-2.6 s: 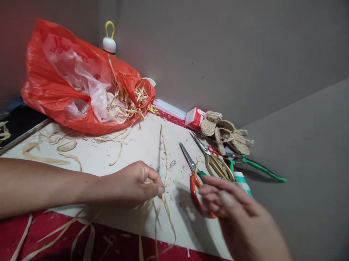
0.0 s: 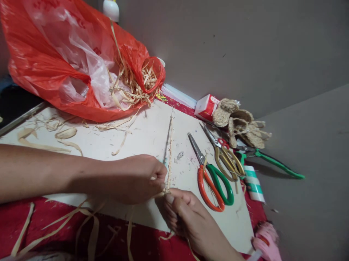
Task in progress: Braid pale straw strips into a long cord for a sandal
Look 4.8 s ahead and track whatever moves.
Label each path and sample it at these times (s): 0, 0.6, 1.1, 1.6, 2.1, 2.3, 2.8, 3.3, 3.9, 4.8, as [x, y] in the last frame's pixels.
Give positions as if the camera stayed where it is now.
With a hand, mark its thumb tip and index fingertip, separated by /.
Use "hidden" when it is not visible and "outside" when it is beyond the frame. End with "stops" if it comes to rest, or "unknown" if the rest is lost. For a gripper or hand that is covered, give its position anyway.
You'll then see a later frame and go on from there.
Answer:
braided straw cord: [170, 162] [171, 162] [167, 162] [169, 153] [167, 161] [167, 162] [166, 161] [165, 161] [166, 161] [170, 163]
left hand: [158, 187]/[154, 192] [162, 237]/[172, 229] [153, 232]/[159, 221] [165, 203]/[180, 187] [160, 201]/[165, 192] [159, 200]/[167, 193] [155, 195]/[162, 191] unknown
right hand: [165, 190]/[175, 218] [169, 193]/[177, 222] [161, 194]/[162, 218] [169, 193]/[172, 216] [165, 195]/[165, 217] [165, 194]/[162, 218] [164, 193]/[163, 216] [162, 195]/[159, 217] [169, 198]/[173, 218] [158, 216]/[161, 232]

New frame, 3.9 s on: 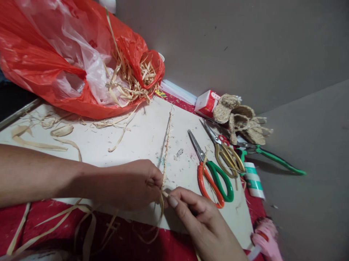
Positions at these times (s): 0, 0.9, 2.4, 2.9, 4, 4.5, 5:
braided straw cord: [165, 158] [169, 160] [175, 161] [172, 160] [167, 161] [167, 161] [163, 166]
left hand: [156, 198]/[153, 202] [167, 199]/[168, 208] [179, 197]/[168, 206] [167, 193]/[162, 208] [162, 194]/[156, 206] [160, 196]/[160, 203] [158, 203]/[157, 204]
right hand: [167, 195]/[172, 216] [157, 213]/[160, 230] unknown

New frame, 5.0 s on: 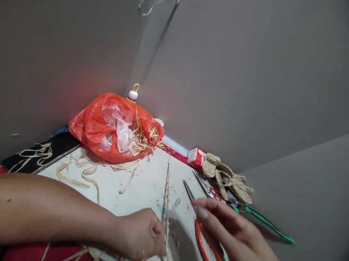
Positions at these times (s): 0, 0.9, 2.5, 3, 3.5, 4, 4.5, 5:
braided straw cord: [167, 214] [167, 210] [167, 216] [168, 235] [167, 212] [169, 212] stops
loose pale straw strip: [130, 179] [130, 179] [130, 179] [123, 188] [168, 227] outside outside [186, 257]
left hand: [164, 254]/[162, 257] [158, 253]/[162, 259] [161, 256]/[161, 256] [169, 256]/outside [170, 252]/[161, 256] [169, 247]/[164, 256] stops

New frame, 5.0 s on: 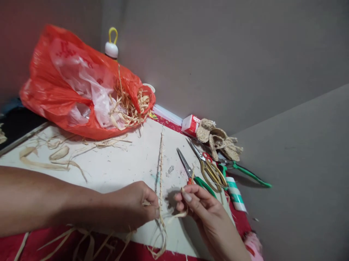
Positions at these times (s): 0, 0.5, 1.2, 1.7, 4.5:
loose pale straw strip: [177, 215] [169, 175] [141, 151] [200, 182] [161, 220]
right hand: [184, 193]/[183, 192] [173, 137]/[174, 139] [144, 148]/[150, 162] [189, 200]/[181, 201] [168, 223]/[170, 240]

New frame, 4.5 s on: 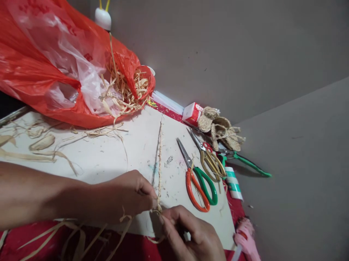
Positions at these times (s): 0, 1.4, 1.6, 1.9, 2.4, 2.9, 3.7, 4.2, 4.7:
left hand: [156, 205]/[152, 215] [155, 203]/[148, 215] [151, 202]/[148, 214] [151, 204]/[146, 214] [149, 203]/[145, 213] [149, 204]/[151, 222] [146, 207]/[147, 223] [148, 209]/[147, 223] unknown
right hand: [164, 216]/[166, 233] [157, 209]/[147, 202] [156, 211]/[148, 213] [156, 211]/[158, 228] [156, 202]/[163, 229] [154, 201]/[153, 226] [154, 201]/[153, 229] [153, 203]/[154, 231] [153, 203]/[148, 223]

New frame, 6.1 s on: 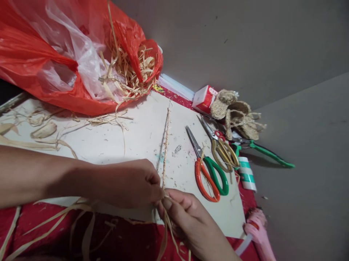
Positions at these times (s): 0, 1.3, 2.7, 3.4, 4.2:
left hand: [158, 194]/[154, 209] [158, 195]/[146, 203] [163, 200]/[154, 209] [155, 202]/[155, 211] [160, 196]/[145, 205]
right hand: [163, 194]/[168, 218] [163, 203]/[163, 211] unknown

